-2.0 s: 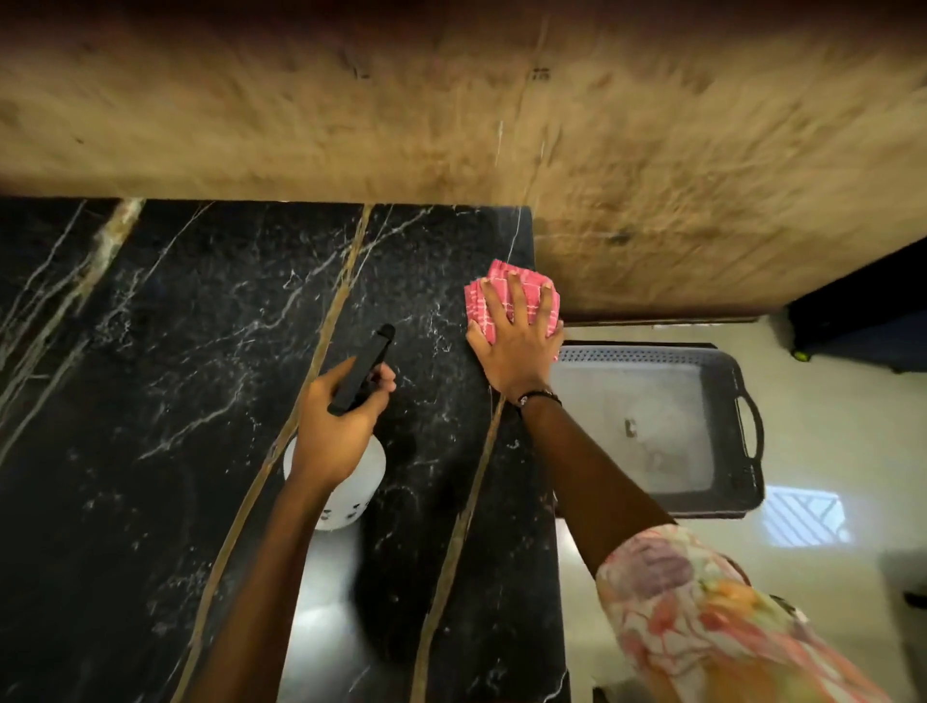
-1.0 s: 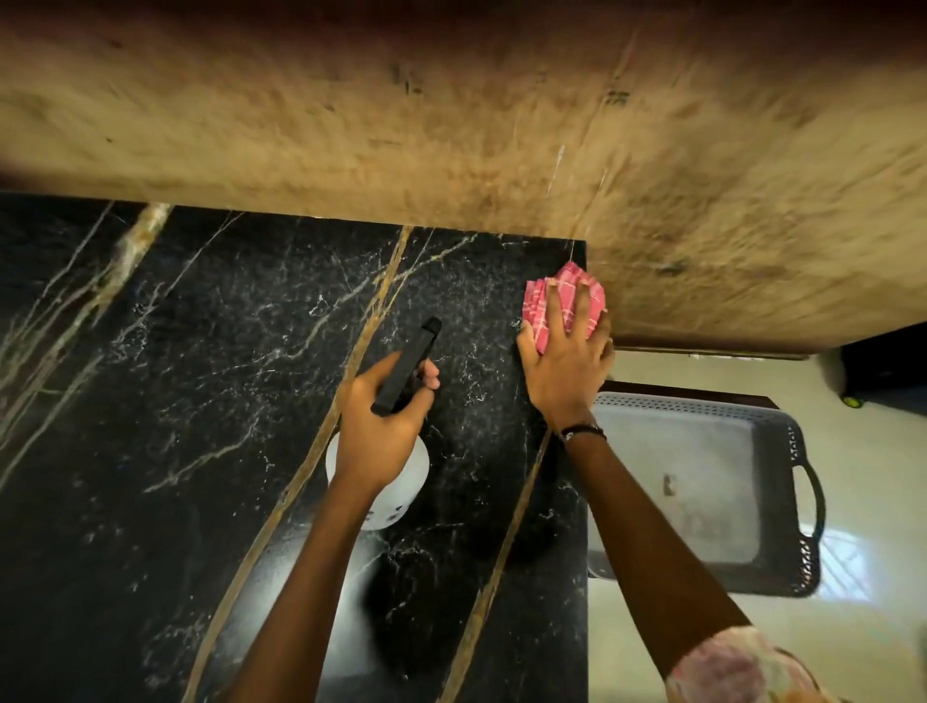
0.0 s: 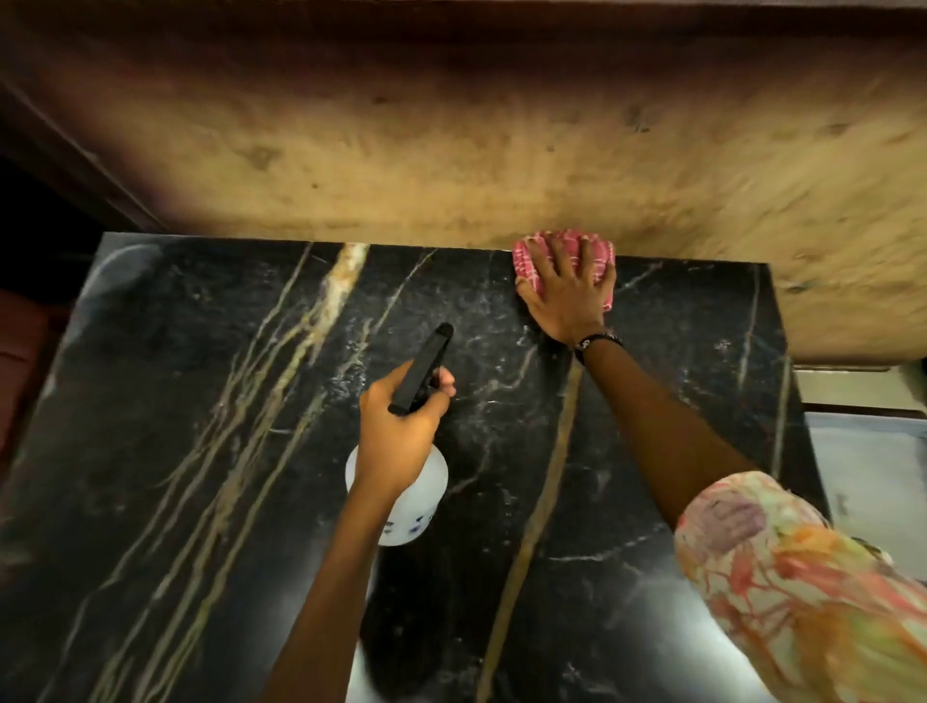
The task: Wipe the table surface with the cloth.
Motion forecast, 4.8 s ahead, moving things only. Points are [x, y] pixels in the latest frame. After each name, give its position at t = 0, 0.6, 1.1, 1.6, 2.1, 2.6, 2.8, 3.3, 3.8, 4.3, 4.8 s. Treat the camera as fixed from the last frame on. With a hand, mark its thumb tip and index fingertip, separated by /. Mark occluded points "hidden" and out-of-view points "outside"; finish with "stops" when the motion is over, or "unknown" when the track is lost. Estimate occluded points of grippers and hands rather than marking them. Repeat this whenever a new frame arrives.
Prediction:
pink checked cloth: [565, 265] [241, 247] [108, 242] [109, 262] [61, 326] [88, 340] [66, 375] [7, 613] outside outside outside
white spray bottle with black trigger: [408, 461] [52, 457] outside outside outside outside outside outside outside outside outside
left hand: [439, 392]/[455, 386] [86, 382]/[84, 369] outside outside outside outside outside outside outside outside outside
right hand: [519, 282]/[534, 240] [205, 277]/[205, 234] [74, 274]/[74, 239] [88, 306]/[87, 267] [34, 379]/[40, 346] [76, 396]/[79, 350] [51, 431]/[49, 388] [25, 678]/outside outside outside outside

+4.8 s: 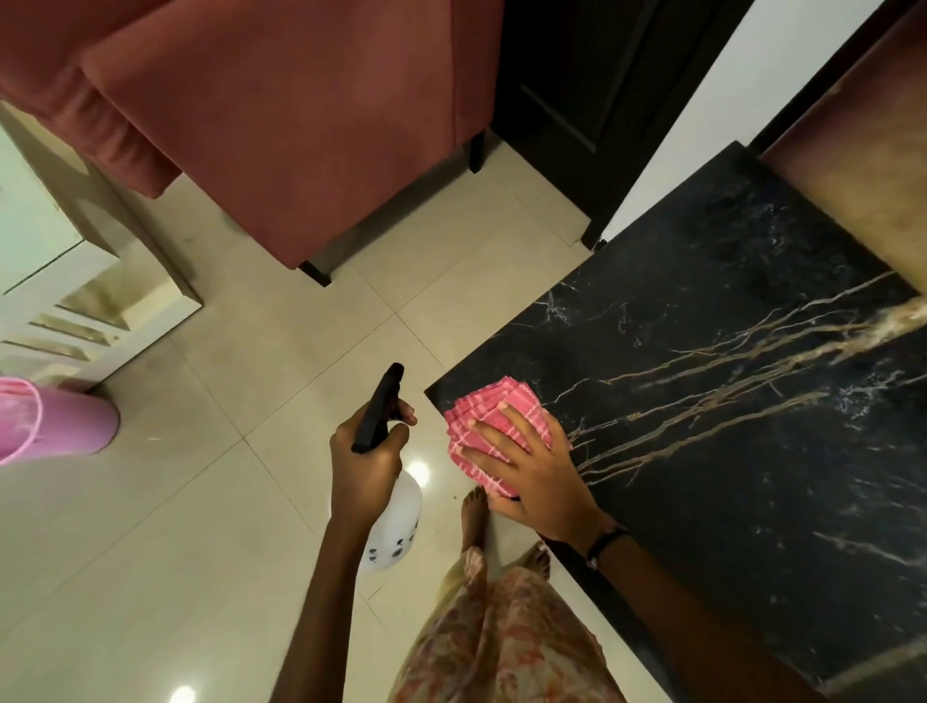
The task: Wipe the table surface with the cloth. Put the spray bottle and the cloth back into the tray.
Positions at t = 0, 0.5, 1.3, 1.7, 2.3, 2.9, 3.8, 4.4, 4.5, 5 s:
pink checked cloth: [500, 431] [605, 305] [661, 452] [738, 543] [631, 510] [596, 487] [585, 495] stops
white spray bottle with black trigger: [388, 490] [407, 484] [499, 471] [552, 447] [540, 439] [566, 441] [531, 430] [777, 656] outside outside
left hand: [397, 433]/[414, 393] [417, 424]/[439, 395] [542, 417]/[556, 414] [596, 402]/[614, 399] [584, 401]/[601, 396] [600, 401]/[611, 383] [554, 452]/[515, 409] [790, 671]/[762, 587] outside outside
right hand: [488, 493]/[468, 445] [568, 349]/[585, 302] [628, 492]/[631, 444] [674, 522]/[707, 509] [599, 563]/[606, 514] [534, 506]/[575, 456] [517, 472]/[564, 422] [680, 663]/[789, 596] outside/[867, 696] outside

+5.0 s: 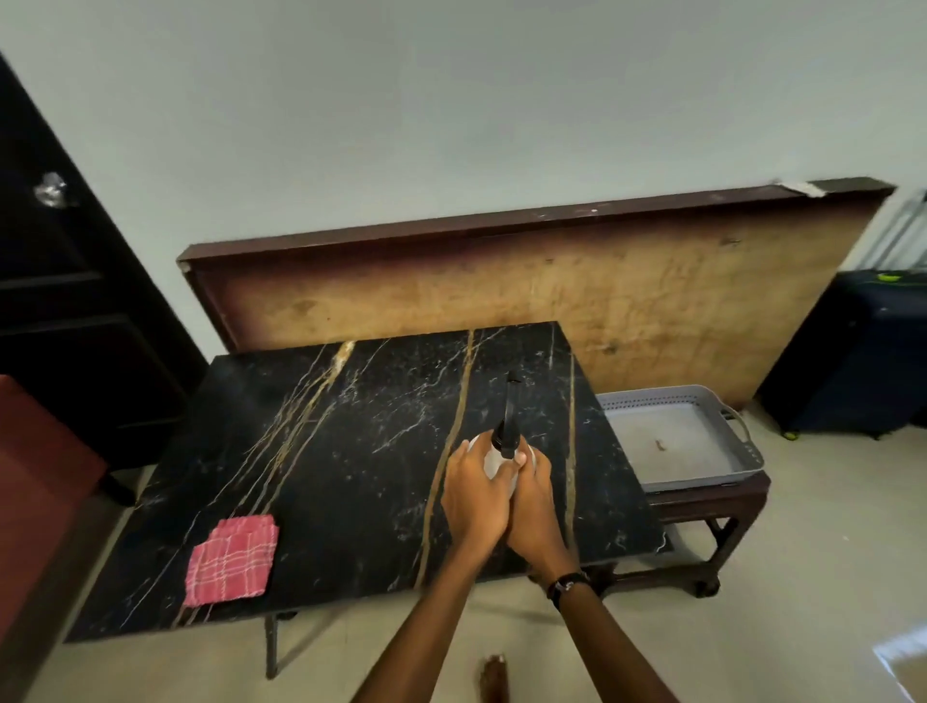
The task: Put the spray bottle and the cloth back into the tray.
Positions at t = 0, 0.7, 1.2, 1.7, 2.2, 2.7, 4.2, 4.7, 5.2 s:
pink checked cloth: [232, 560] hidden hidden hidden hidden hidden [235, 549] [277, 547] [418, 465]
white spray bottle with black trigger: [504, 446] [647, 388] [656, 413] [635, 431] [634, 429] [635, 413] stops
left hand: [517, 450]/[502, 428] [654, 406]/[633, 377] [662, 421]/[647, 416] [645, 433]/[628, 433] [643, 430]/[629, 428] [604, 393]/[611, 389] [224, 555]/[190, 569] [271, 543]/[264, 557] [418, 459]/[413, 469]
right hand: [512, 445]/[512, 433] [623, 412]/[658, 384] [645, 440]/[658, 421] [627, 459]/[634, 432] [631, 457]/[640, 426] [625, 401]/[624, 377] [266, 543]/[270, 524] [299, 536]/[301, 518] [430, 460]/[423, 469]

